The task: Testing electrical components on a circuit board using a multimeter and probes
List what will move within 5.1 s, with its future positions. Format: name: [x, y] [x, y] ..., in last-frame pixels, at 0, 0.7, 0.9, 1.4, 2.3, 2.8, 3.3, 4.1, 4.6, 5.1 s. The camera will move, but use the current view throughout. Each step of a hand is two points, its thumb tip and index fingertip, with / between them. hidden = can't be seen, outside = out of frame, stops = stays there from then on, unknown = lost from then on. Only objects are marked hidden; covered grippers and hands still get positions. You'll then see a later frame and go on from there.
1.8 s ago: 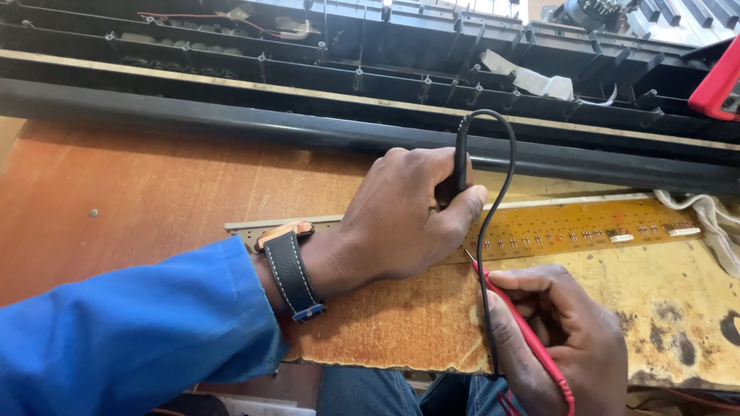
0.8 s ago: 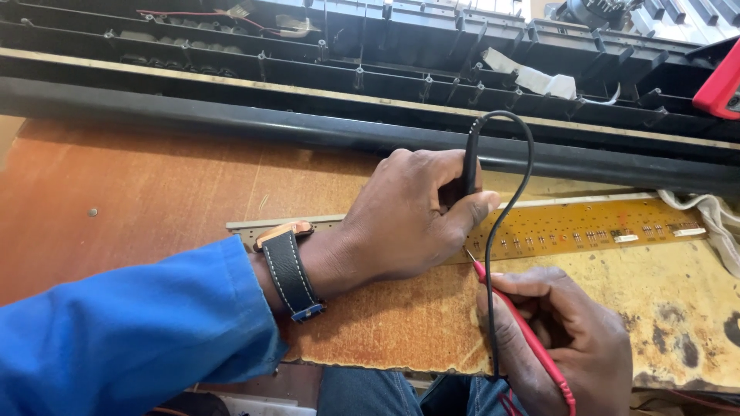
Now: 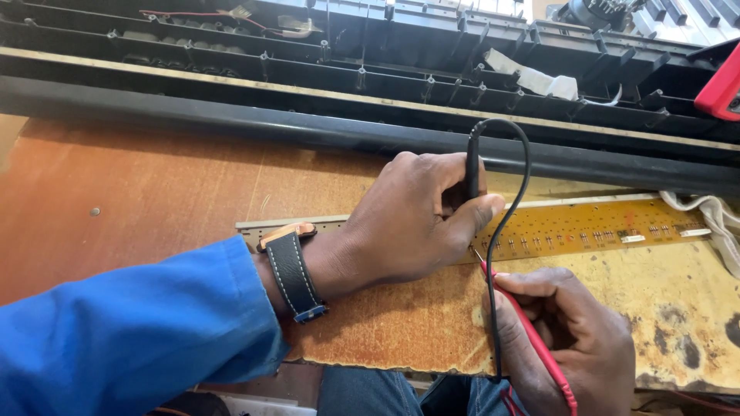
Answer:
long yellow circuit board: [488, 235] [488, 235] [494, 235] [493, 234] [493, 234] [493, 234] [493, 234] [493, 234] [493, 234] [504, 232]
left hand: [500, 202]/[471, 215] [503, 201]/[468, 215] [508, 206]/[481, 216] [512, 208]/[490, 219] [487, 192]/[446, 210] [498, 200]/[460, 218] [500, 199]/[477, 213] [490, 186]/[462, 208] [490, 192]/[449, 211] [506, 203]/[477, 216]
right hand: [487, 295]/[492, 283] [491, 296]/[495, 282] [490, 293]/[496, 284] [489, 294]/[498, 287] [486, 299]/[491, 282] [481, 298]/[484, 290] [476, 300]/[481, 291] [477, 308]/[480, 293] [474, 303]/[478, 290] [492, 295]/[494, 283]

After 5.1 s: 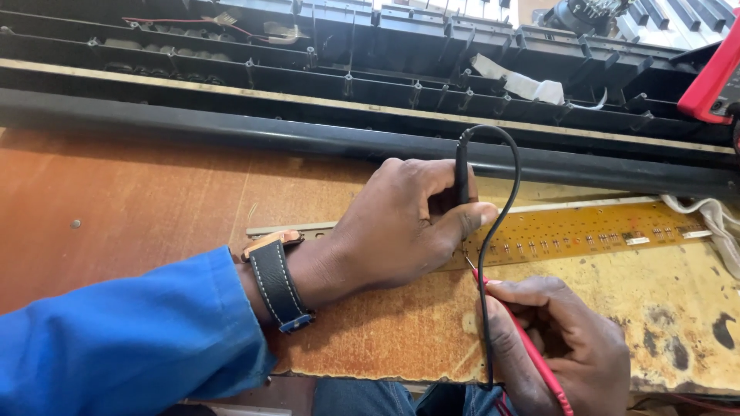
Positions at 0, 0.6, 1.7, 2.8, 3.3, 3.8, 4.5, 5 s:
left hand: [494, 208]/[465, 221] [492, 214]/[476, 227] [479, 200]/[460, 221] [486, 211]/[477, 222] [486, 211]/[470, 221] [479, 201]/[460, 220] [490, 207]/[470, 224] [489, 208]/[472, 221]

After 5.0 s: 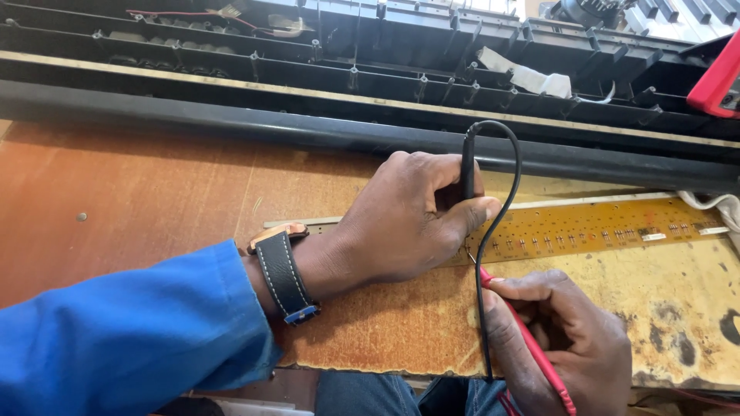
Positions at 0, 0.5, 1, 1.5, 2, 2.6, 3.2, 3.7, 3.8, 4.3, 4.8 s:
left hand: [496, 202]/[478, 215] [499, 202]/[483, 213] [498, 201]/[480, 214] [486, 192]/[444, 214] [491, 199]/[452, 218] [494, 199]/[469, 217] [497, 201]/[464, 219] [495, 201]/[470, 217] [492, 198]/[452, 218] stops

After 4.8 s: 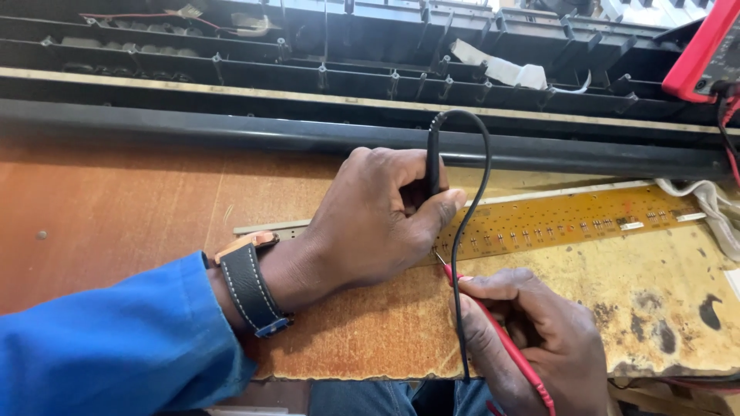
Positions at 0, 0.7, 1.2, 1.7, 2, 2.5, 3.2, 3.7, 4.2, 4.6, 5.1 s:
black multimeter probe: [434, 172] [434, 174] [427, 169] [434, 172] [437, 176] [439, 178] [436, 178] [442, 181] [447, 187] [446, 197] [421, 188]
red multimeter probe: [497, 329] [497, 329] [494, 331] [493, 326] [499, 327] [500, 328] [499, 328] [505, 329] [511, 328] [521, 324] [496, 323]
long yellow circuit board: [484, 230] [484, 230] [484, 230] [484, 230] [492, 230] [497, 231] [497, 230] [496, 229] [506, 229] stops
left hand: [462, 193]/[421, 215] [466, 196]/[424, 218] [456, 187]/[418, 214] [466, 193]/[415, 216] [470, 197]/[443, 217] [471, 202]/[447, 218] [466, 200]/[431, 220] [475, 204]/[453, 221] [480, 212]/[467, 229] [480, 224]/[470, 234] [442, 225]/[441, 232]
right hand: [458, 306]/[457, 291] [457, 304]/[458, 294] [453, 309]/[455, 294] [454, 307]/[459, 292] [463, 299]/[465, 290] [461, 294]/[464, 290] [459, 296]/[466, 291] [469, 294]/[471, 296] [477, 283]/[485, 293] [481, 281]/[498, 282] [459, 295]/[466, 295]

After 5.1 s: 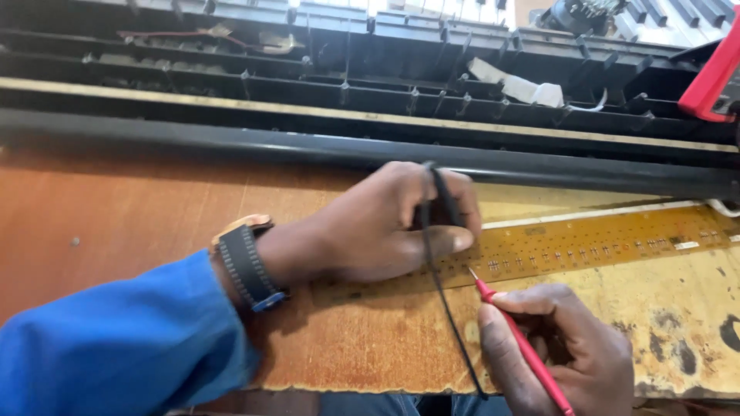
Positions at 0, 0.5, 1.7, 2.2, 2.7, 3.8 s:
black multimeter probe: [447, 202] [430, 206] [436, 202] [443, 199] [445, 200] [438, 196]

